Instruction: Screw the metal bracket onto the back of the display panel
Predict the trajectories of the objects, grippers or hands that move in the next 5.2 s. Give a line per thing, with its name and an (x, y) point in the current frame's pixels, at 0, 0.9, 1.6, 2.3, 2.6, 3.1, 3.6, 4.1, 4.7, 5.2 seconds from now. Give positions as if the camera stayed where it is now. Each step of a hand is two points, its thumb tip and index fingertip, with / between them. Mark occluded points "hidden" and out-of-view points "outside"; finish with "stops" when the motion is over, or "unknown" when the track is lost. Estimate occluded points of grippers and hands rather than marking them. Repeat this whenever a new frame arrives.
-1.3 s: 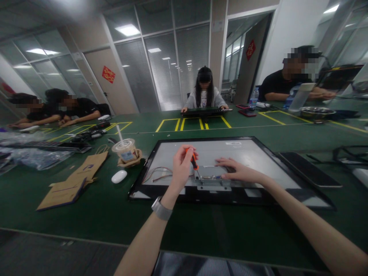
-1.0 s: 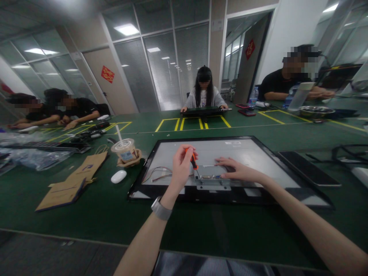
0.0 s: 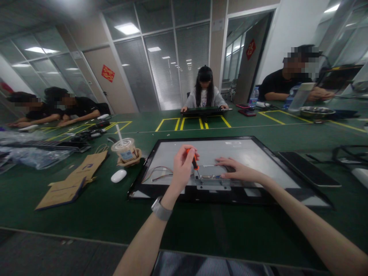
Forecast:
orange and black screwdriver: (195, 164) (195, 164) (194, 165) (195, 164) (195, 164) (195, 165) (195, 165) (195, 165) (195, 165) (202, 161)
left hand: (194, 149)/(196, 152) (194, 148)/(196, 153) (194, 149)/(196, 152) (194, 148)/(196, 152) (194, 149)/(196, 152) (195, 148)/(196, 152) (195, 148)/(196, 152) (195, 149)/(197, 152) (195, 149)/(197, 153) (207, 158)/(209, 161)

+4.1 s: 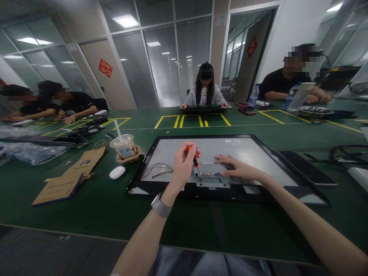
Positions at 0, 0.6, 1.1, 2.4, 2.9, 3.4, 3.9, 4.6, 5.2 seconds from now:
orange and black screwdriver: (195, 162) (196, 162) (203, 158) (197, 161) stops
left hand: (196, 146)/(197, 150) (196, 146)/(198, 150) (208, 155)/(210, 158) (197, 147)/(200, 148) (193, 145)/(197, 148) (194, 146)/(197, 146) (191, 144)/(196, 142) (193, 146)/(199, 143) (192, 145)/(196, 145)

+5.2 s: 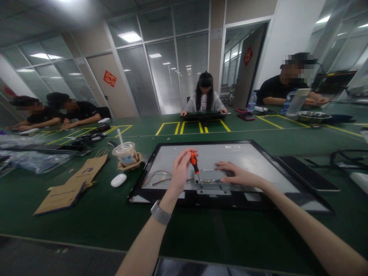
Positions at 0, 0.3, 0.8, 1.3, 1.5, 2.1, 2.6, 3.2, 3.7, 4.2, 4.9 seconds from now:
left hand: (191, 152)/(196, 152) (192, 153)/(197, 152) (189, 152)/(194, 152) (195, 154)/(195, 152) (194, 154)/(194, 152) (192, 152)/(197, 148) (195, 155)/(197, 154) (197, 156)/(196, 152) (190, 152)/(196, 151) (199, 161)/(199, 156) (193, 156)/(192, 151)

